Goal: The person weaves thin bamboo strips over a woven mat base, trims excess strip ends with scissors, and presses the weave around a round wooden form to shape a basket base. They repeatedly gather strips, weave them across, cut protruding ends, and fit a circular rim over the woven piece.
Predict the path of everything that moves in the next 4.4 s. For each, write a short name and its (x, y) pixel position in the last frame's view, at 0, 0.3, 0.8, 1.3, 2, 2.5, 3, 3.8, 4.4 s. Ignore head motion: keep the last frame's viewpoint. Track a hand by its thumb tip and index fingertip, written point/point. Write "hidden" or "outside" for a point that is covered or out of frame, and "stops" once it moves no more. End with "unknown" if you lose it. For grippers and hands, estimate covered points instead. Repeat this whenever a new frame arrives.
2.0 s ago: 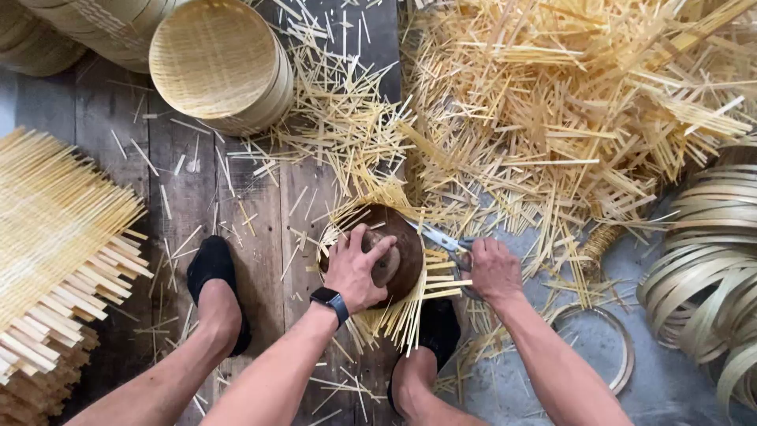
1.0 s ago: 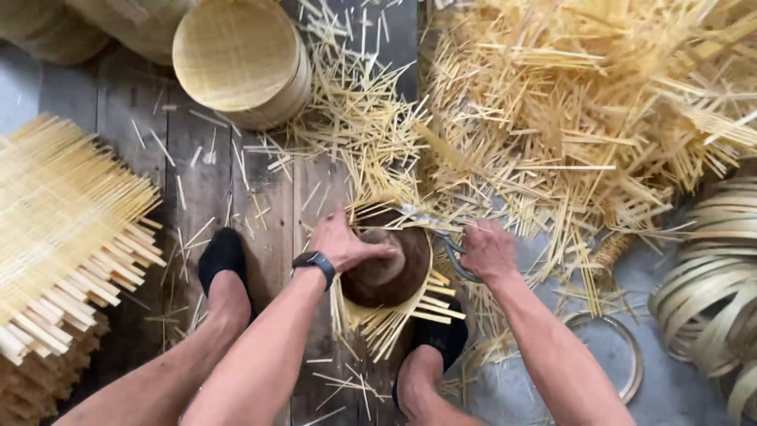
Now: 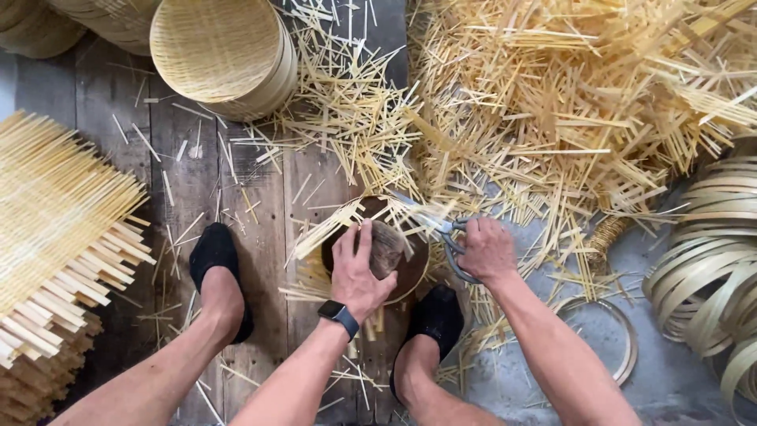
large metal scissors: (445, 228) (448, 236) (455, 233) (448, 230) (441, 232) (497, 246) (442, 222) (444, 230) (440, 234)
left hand: (392, 276)/(364, 220) (391, 275)/(367, 217) (395, 269)/(350, 217) (396, 279)/(360, 217) (387, 283)/(370, 220) (349, 209)/(279, 161) (329, 230)/(322, 184) (391, 279)/(369, 215) (376, 290)/(392, 232)
right hand: (461, 240)/(473, 232) (454, 249)/(471, 227) (461, 246)/(481, 225) (468, 242)/(475, 235) (458, 238)/(464, 227) (480, 241)/(491, 247) (452, 245)/(470, 222) (462, 244)/(468, 232) (448, 249)/(468, 232)

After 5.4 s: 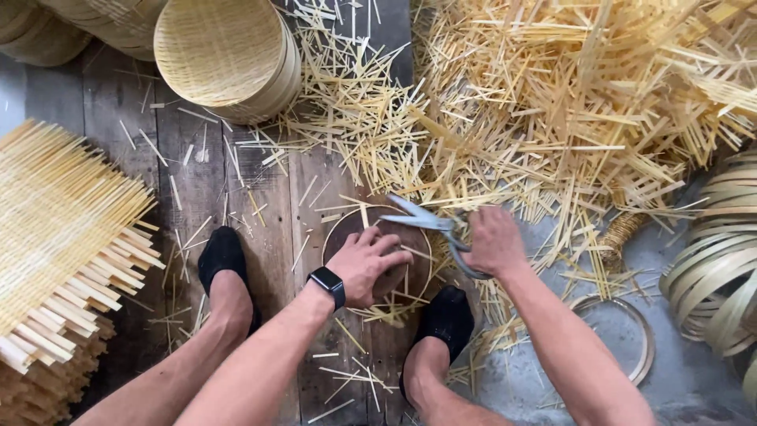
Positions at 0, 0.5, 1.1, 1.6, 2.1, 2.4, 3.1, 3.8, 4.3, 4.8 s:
large metal scissors: (447, 226) (508, 204) stops
round dark wooden form: (378, 259) (379, 262) (379, 260) (373, 265) (370, 233) (400, 253) (481, 257) (461, 255) (416, 249) (339, 233)
shallow round woven bamboo basket: (378, 259) (378, 263) (378, 258) (374, 264) (372, 238) (389, 236) (354, 233) (225, 20) stops
left hand: (375, 292)/(407, 250) (387, 238)/(390, 212) (390, 205)/(378, 200) (326, 260)/(322, 261) (351, 275)/(352, 271) (373, 292)/(359, 250) (396, 265)/(386, 230) (231, 86)/(245, 69) (319, 168)/(317, 155) (195, 220)/(197, 208)
right hand: (454, 239)/(478, 220) (504, 232)/(530, 216) (427, 255)/(432, 256) (422, 263)/(424, 267) (415, 267)/(417, 267) (401, 271)/(430, 228) (515, 278)/(503, 244) (501, 277)/(502, 246) (474, 267)/(459, 234) (416, 245)/(407, 245)

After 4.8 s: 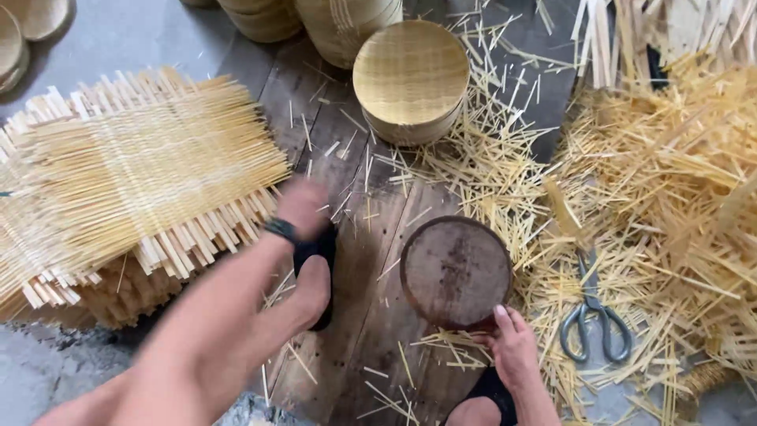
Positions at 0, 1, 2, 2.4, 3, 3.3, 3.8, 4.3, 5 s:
woven bamboo mat with loose strip ends: (154, 172) (317, 113) (467, 266) (464, 262) (465, 258) (465, 257) (459, 263) stops
thin bamboo rim hoop: outside outside outside outside outside outside outside (514, 329) (513, 304)
left hand: (321, 210)/(326, 201) (385, 271)/(403, 266) (433, 281)/(415, 243) (431, 282)/(410, 240) (437, 321)/(466, 279) (436, 322)/(463, 278) (500, 259)/(492, 252) (439, 212)/(448, 232) (419, 236)/(419, 269)
right hand: (499, 312)/(487, 308) (532, 322)/(513, 312) (504, 306)/(539, 291) (484, 306)/(512, 288) outside outside outside (606, 268)/(577, 281) (620, 305)/(590, 310)

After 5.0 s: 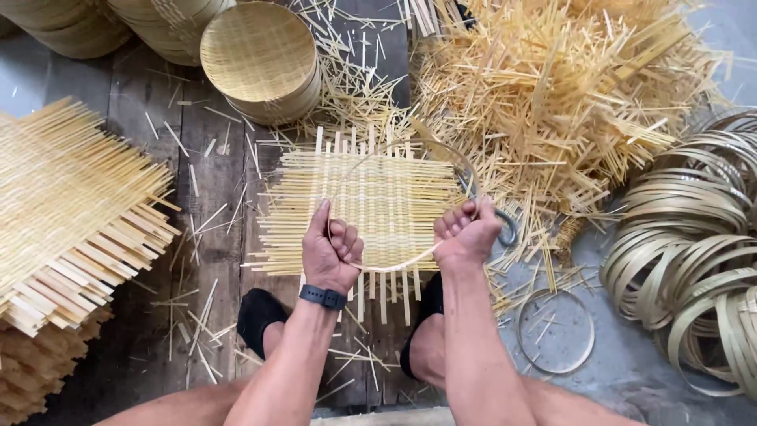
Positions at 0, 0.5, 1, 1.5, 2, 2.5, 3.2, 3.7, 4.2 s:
woven bamboo mat with loose strip ends: (361, 213) (361, 213) (361, 213) (361, 213) (361, 213) (361, 213) (378, 206) (373, 215) (367, 230)
thin bamboo rim hoop: (401, 205) (391, 205) (365, 203) (365, 216) (369, 219) (368, 220) (381, 196) (380, 193) (375, 199)
left hand: (321, 203)/(331, 232) (313, 215)/(325, 250) (299, 201)/(305, 196) (312, 220)/(308, 219) (318, 222)/(310, 219) (317, 225)/(312, 220) (368, 174)/(368, 168) (372, 175)/(368, 182) (363, 177)/(358, 189)
right hand: (491, 199)/(472, 210) (467, 209)/(450, 209) (434, 200)/(428, 203) (415, 213)/(417, 204) (417, 216)/(420, 213) (419, 223)/(422, 219) (344, 266)/(347, 222) (384, 180)/(385, 162) (385, 185)/(385, 180)

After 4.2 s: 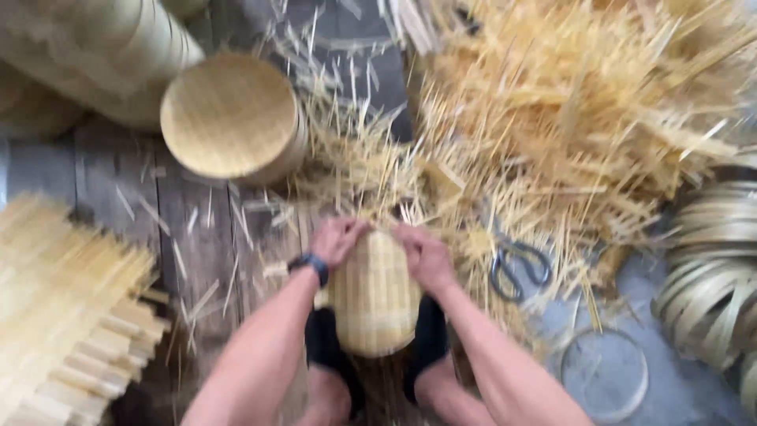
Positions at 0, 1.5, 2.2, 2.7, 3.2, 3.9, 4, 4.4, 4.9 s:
large metal scissors: (506, 247) (506, 247) (506, 247) (509, 242) (548, 289) (515, 305) (509, 311) (476, 274) (468, 265)
round dark wooden form: hidden hidden (400, 262) (390, 263) (390, 275) (391, 275) (387, 276) (399, 279) (402, 290)
woven bamboo mat with loose strip ends: (374, 286) (370, 283) (402, 268) (389, 264) (391, 278) (392, 279) (388, 279) (398, 284) (402, 294)
thin bamboo rim hoop: (374, 291) (371, 285) (407, 276) (388, 268) (388, 279) (389, 278) (385, 279) (393, 284) (399, 291)
left hand: (367, 212)/(363, 221) (309, 237)/(303, 236) (397, 304)/(418, 289) (420, 286)/(362, 236) (389, 311)/(407, 251) (410, 302)/(388, 243) (414, 296)/(381, 244) (414, 306)/(401, 250) (405, 315)/(416, 262)
right hand: (392, 232)/(392, 223) (353, 200)/(353, 198) (534, 296)/(536, 287) (510, 282)/(536, 251) (514, 309)/(506, 303) (501, 309)/(515, 300) (491, 326)/(512, 302) (481, 283)/(494, 272) (464, 282)/(490, 264)

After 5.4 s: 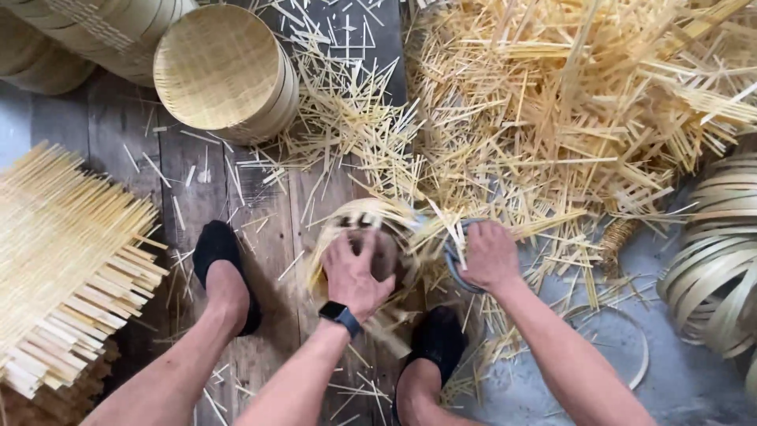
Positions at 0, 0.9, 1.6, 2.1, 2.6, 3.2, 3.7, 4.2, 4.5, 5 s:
large metal scissors: (450, 240) (435, 227) (445, 233) (440, 239) (440, 242) (455, 244) (437, 240) (434, 239) (448, 240) (518, 207)
round dark wooden form: (371, 256) (374, 255) (372, 254) (373, 257) (368, 255) (366, 259) (364, 261) (361, 263) (359, 261) (379, 272)
woven bamboo mat with loose strip ends: (370, 254) (371, 252) (371, 252) (371, 254) (368, 255) (366, 259) (364, 261) (361, 263) (359, 261) (379, 272)
thin bamboo rim hoop: (370, 256) (372, 255) (372, 254) (373, 257) (368, 255) (366, 259) (364, 261) (361, 263) (359, 261) (379, 272)
left hand: (389, 271)/(361, 221) (384, 284)/(358, 224) (388, 276)/(360, 216) (378, 287)/(373, 223) (391, 278)/(368, 224) (389, 280)/(351, 220) (384, 286)/(373, 227) (372, 298)/(382, 241) (362, 302)/(385, 247) (366, 215)/(361, 208)
right hand: (455, 251)/(478, 240) (457, 256)/(462, 225) (458, 259)/(464, 228) (446, 245)/(456, 235) (451, 243)/(470, 244) (466, 240)/(473, 231) (440, 245)/(464, 207) (463, 235)/(465, 223) (469, 237)/(468, 242) (455, 254)/(466, 238)

